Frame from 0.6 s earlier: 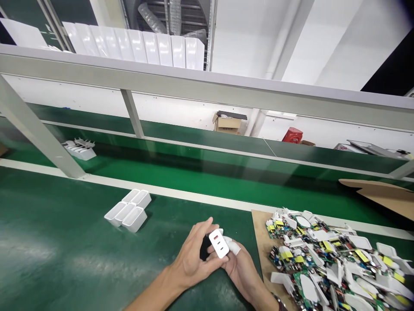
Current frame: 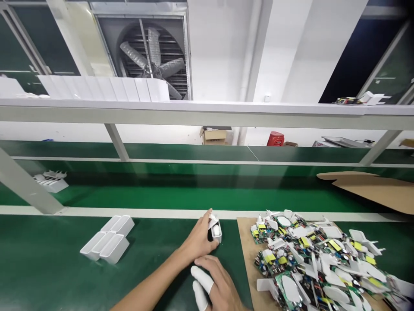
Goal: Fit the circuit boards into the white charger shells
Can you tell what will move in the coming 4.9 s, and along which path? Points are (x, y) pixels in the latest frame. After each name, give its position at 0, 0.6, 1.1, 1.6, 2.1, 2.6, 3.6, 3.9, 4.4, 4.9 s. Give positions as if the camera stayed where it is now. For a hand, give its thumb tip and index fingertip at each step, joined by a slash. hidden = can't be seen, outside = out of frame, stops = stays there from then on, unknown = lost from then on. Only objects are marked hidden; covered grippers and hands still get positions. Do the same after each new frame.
white charger shell: (115, 248) (110, 251) (186, 244) (182, 250) (179, 254) (181, 257) (192, 260) stops
circuit board with white plug cap: hidden hidden hidden (266, 277) (204, 284) (203, 270) (203, 262) stops
left hand: (214, 241)/(212, 210) (117, 247)/(112, 247) (187, 247)/(180, 256) (186, 257)/(182, 260) (185, 264)/(181, 262) (181, 276)/(183, 235) (192, 266)/(193, 237) (191, 265)/(193, 237) (193, 267)/(195, 238) (195, 269)/(196, 239)

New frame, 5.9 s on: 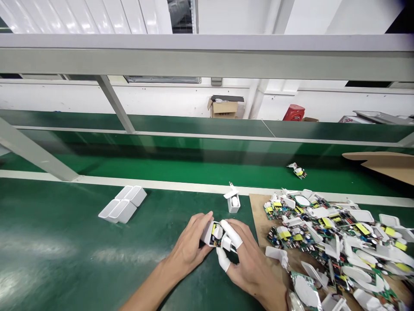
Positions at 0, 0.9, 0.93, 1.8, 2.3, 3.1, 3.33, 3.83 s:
circuit board with white plug cap: (217, 234) (215, 227) (215, 227) (214, 225) (212, 222) (212, 227) (212, 227) (216, 213)
left hand: (211, 239)/(212, 213) (201, 225)/(204, 208) (200, 225)/(204, 208) (197, 223)/(204, 209) (208, 236)/(208, 214) (209, 236)/(205, 210) (201, 227)/(200, 209) (217, 250)/(199, 209)
right hand: (228, 245)/(222, 222) (221, 246)/(209, 233) (222, 247)/(208, 233) (219, 245)/(206, 232) (218, 240)/(206, 227) (224, 243)/(208, 228) (219, 239)/(210, 224) (220, 235)/(214, 224)

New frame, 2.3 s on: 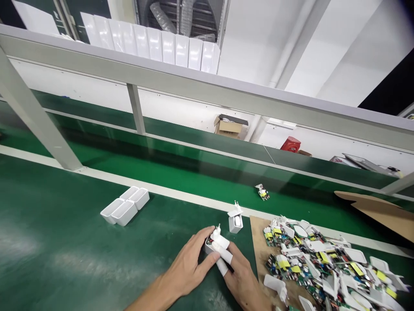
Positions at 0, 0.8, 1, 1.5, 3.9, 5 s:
white charger shell: (213, 246) (217, 248) (218, 248) (215, 251) (230, 222) (230, 222)
circuit board with white plug cap: (215, 239) (216, 244) (215, 243) (220, 230) (231, 217) (231, 217)
white charger shell: (124, 213) (124, 213) (124, 213) (124, 213) (124, 213) (202, 239)
circuit board with white plug cap: (263, 193) (263, 193) (263, 193) (263, 193) (215, 201) (234, 264)
left hand: (214, 252)/(216, 229) (217, 253)/(215, 224) (207, 241)/(208, 222) (222, 269)/(211, 222) (209, 205)/(200, 191) (214, 262)/(206, 246)
right hand: (222, 259)/(214, 243) (228, 264)/(215, 244) (223, 258)/(217, 240) (226, 254)/(219, 241) (235, 261)/(227, 250) (234, 271)/(228, 242)

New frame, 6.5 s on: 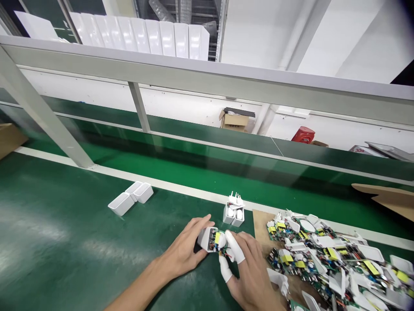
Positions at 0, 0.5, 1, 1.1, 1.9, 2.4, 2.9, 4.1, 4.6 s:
white charger shell: (207, 239) (209, 240) (210, 241) (210, 241) (210, 240) (212, 243) (211, 241) (215, 244) (215, 243)
circuit board with white plug cap: (218, 241) (219, 241) (220, 241) (220, 241) (220, 241) (220, 243) (210, 239) stops
left hand: (204, 245)/(210, 216) (207, 246)/(212, 216) (208, 247)/(212, 216) (208, 247)/(212, 217) (211, 248)/(214, 217) (211, 252)/(214, 220) (210, 243)/(211, 216) (204, 236)/(205, 213) (209, 241)/(203, 211)
right hand: (230, 256)/(227, 235) (231, 256)/(226, 234) (231, 256)/(226, 234) (232, 255)/(226, 234) (232, 255)/(226, 235) (230, 258)/(222, 237) (221, 256)/(214, 240) (221, 254)/(215, 241) (217, 253)/(213, 242)

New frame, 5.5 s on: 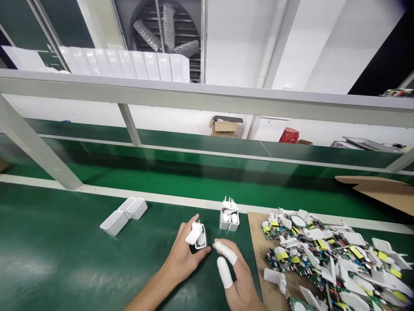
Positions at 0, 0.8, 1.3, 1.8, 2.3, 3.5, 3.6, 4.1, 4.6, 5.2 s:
white charger shell: (200, 238) (217, 218) stops
circuit board with white plug cap: (199, 234) (218, 214) stops
white charger shell: (137, 208) (138, 209) (202, 239) (201, 241) (195, 240) (192, 237) (192, 238) (192, 239) (198, 246) (199, 246)
circuit board with white plug cap: hidden hidden hidden (301, 308) (222, 278) (211, 262) (210, 266) (211, 253) (209, 247) (210, 247)
left hand: (204, 244)/(199, 213) (144, 206)/(142, 211) (211, 243)/(202, 244) (208, 252)/(204, 240) (201, 248)/(199, 233) (190, 253)/(195, 218) (191, 253)/(195, 218) (193, 253)/(196, 219) (197, 252)/(201, 221) (198, 252)/(204, 221)
right hand: (224, 262)/(216, 245) (215, 284)/(204, 271) (278, 279)/(267, 269) outside/(299, 306) (234, 264)/(222, 252) (231, 270)/(214, 246) (230, 271)/(212, 249) (225, 262)/(217, 242) (223, 259)/(217, 238) (223, 258)/(217, 235)

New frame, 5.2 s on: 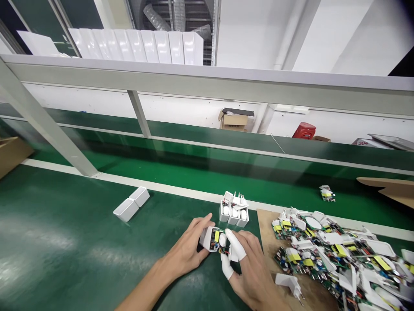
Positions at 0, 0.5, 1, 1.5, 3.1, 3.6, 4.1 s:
white charger shell: (208, 239) (210, 239) (212, 243) (219, 245) (217, 247) (218, 250) (208, 207)
circuit board with white plug cap: (219, 241) (220, 241) (220, 242) (213, 240) (216, 223) (213, 228) (209, 202)
left hand: (206, 245)/(212, 214) (209, 245)/(212, 215) (213, 250)/(215, 217) (216, 251)/(212, 215) (222, 262)/(213, 223) (222, 256)/(216, 228) (209, 214)/(203, 194)
right hand: (232, 253)/(227, 231) (233, 253)/(228, 230) (229, 255)/(222, 235) (226, 256)/(214, 240) (228, 243)/(219, 242) (226, 244)/(217, 247) (248, 227)/(253, 213)

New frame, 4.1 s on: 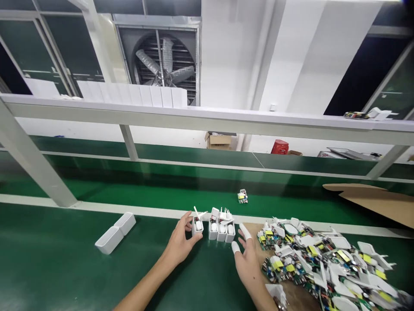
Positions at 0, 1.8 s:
white charger shell: (197, 226) (179, 185)
circuit board with white plug cap: (243, 197) (227, 190)
left hand: (199, 234)/(192, 214) (221, 196)/(216, 185)

